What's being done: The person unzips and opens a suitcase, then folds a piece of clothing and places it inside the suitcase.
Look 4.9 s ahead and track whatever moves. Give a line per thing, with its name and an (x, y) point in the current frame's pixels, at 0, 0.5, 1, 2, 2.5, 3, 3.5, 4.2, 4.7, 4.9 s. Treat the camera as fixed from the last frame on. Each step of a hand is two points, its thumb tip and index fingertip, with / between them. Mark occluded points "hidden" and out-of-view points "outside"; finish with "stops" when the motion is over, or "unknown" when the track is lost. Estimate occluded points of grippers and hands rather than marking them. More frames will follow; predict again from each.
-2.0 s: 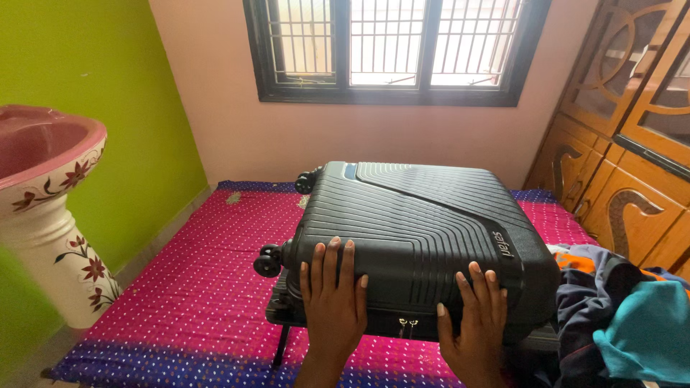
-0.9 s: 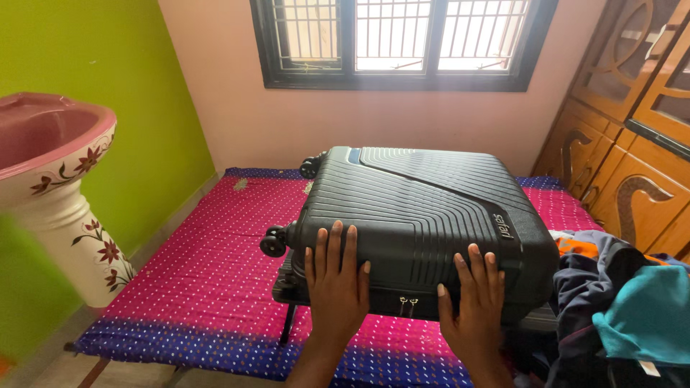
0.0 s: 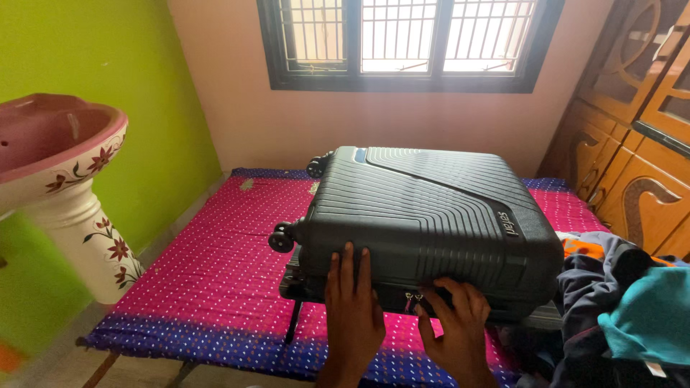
left hand: (371, 293)/(363, 251) (398, 317)/(393, 302) (413, 310)/(413, 304) (413, 304)/(405, 317) (405, 310)/(400, 312) (402, 310)/(396, 313) (390, 307)/(385, 309) (344, 295)/(340, 298) (347, 300)/(343, 295) (349, 297)/(345, 295)
right hand: (420, 313)/(423, 288) (417, 311)/(422, 291) (420, 313)/(423, 291) (418, 301)/(422, 291) (419, 302)/(422, 292) (421, 302)/(424, 293) (423, 303)/(426, 294) (424, 300)/(425, 289) (411, 301)/(417, 287) (391, 304)/(391, 291)

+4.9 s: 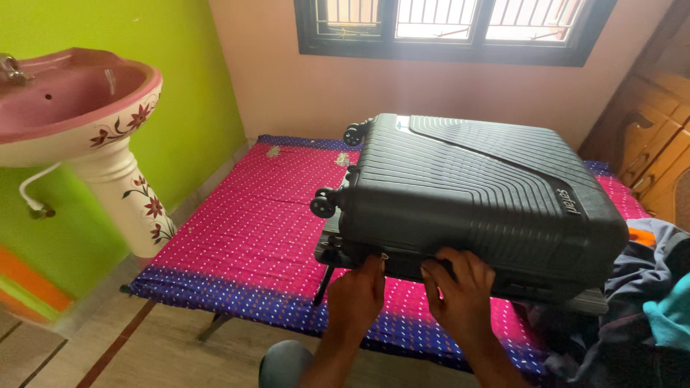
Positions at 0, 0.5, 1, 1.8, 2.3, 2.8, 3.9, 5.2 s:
left hand: (382, 265)/(377, 264) (374, 263)/(375, 258) (373, 264)/(375, 259) (409, 277)/(408, 275) (427, 280)/(424, 282) (417, 287)/(410, 293) (384, 279)/(377, 296) (359, 252)/(352, 270)
right hand: (426, 275)/(426, 263) (402, 268)/(399, 250) (408, 261)/(401, 251) (440, 265)/(433, 259) (455, 270)/(448, 262) (442, 269)/(439, 264) stops

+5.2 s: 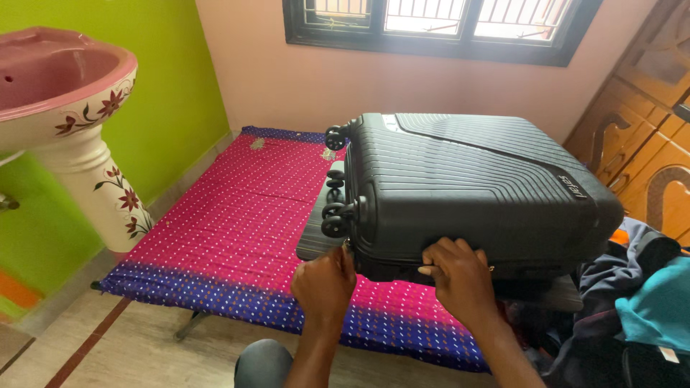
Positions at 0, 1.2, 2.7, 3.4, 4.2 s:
black hard-shell suitcase: (474, 191) (461, 189) (447, 194) stops
left hand: (346, 247)/(338, 265) (357, 262)/(364, 252) (462, 305)/(464, 304) (442, 298)/(441, 292) (393, 265)/(393, 266)
right hand: (425, 265)/(430, 264) (453, 275)/(455, 271) (480, 322)/(487, 310) (480, 309)/(486, 302) (481, 310)/(490, 306)

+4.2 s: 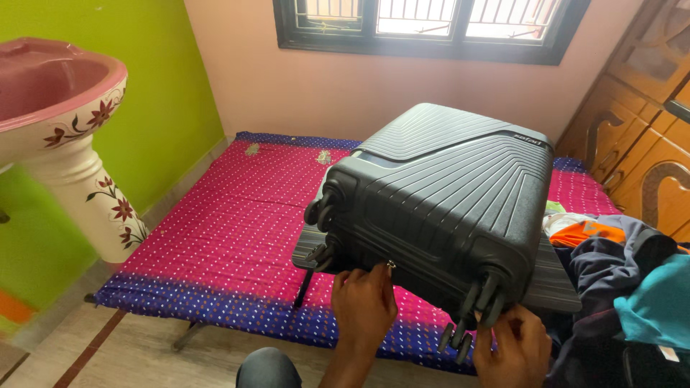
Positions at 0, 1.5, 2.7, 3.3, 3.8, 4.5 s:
black hard-shell suitcase: (442, 202) (445, 199) (471, 203) (483, 206) stops
left hand: (388, 273)/(388, 274) (368, 277)/(373, 263) (453, 318)/(454, 309) (466, 324)/(464, 316) (464, 331)/(462, 312) (396, 320)/(393, 311)
right hand: (478, 317)/(487, 313) (394, 276)/(390, 258) (482, 303)/(477, 294) (489, 311)/(486, 298) (495, 310)/(490, 301) (489, 308)/(487, 301)

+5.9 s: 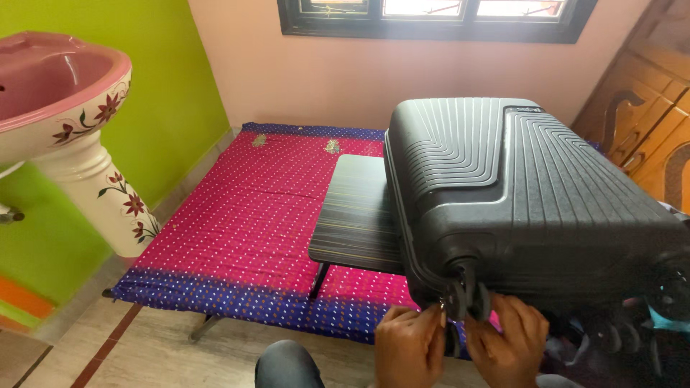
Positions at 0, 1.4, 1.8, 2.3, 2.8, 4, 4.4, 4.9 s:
black hard-shell suitcase: (512, 194) (515, 193) (517, 193) (516, 195) (515, 196) (524, 197) (518, 200) (492, 204)
left hand: (439, 325)/(441, 307) (409, 274)/(405, 264) (407, 262)/(404, 258) (407, 255)/(403, 254) (428, 256)/(408, 224) (491, 309)/(501, 259) (424, 277)/(442, 236) (366, 244)/(369, 207)
right hand: (467, 317)/(475, 319) (499, 324)/(509, 323) (498, 321)/(501, 308) (498, 322)/(502, 308) (604, 316)/(621, 314) (674, 284)/outside (611, 308)/(648, 306) (503, 338)/(537, 313)

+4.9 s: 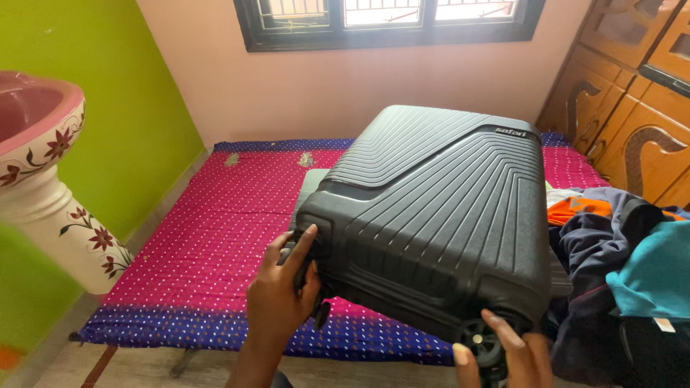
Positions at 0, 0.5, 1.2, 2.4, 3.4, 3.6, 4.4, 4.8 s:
black hard-shell suitcase: (436, 210) (428, 214) (414, 210) (414, 212) (419, 205) (421, 206) (401, 192) (399, 191)
left hand: (313, 265)/(311, 226) (292, 244)/(277, 211) (271, 213)/(263, 184) (436, 334)/(402, 251) (334, 301)/(328, 222) (328, 289)/(329, 209) (268, 224)/(282, 180) (345, 269)/(353, 246)
right hand: (461, 345)/(492, 316) (426, 354)/(457, 326) (365, 356)/(370, 321) (509, 270)/(512, 263) (474, 296)/(468, 287) (469, 288)/(468, 286) (406, 280)/(407, 278) (410, 277)/(411, 274)

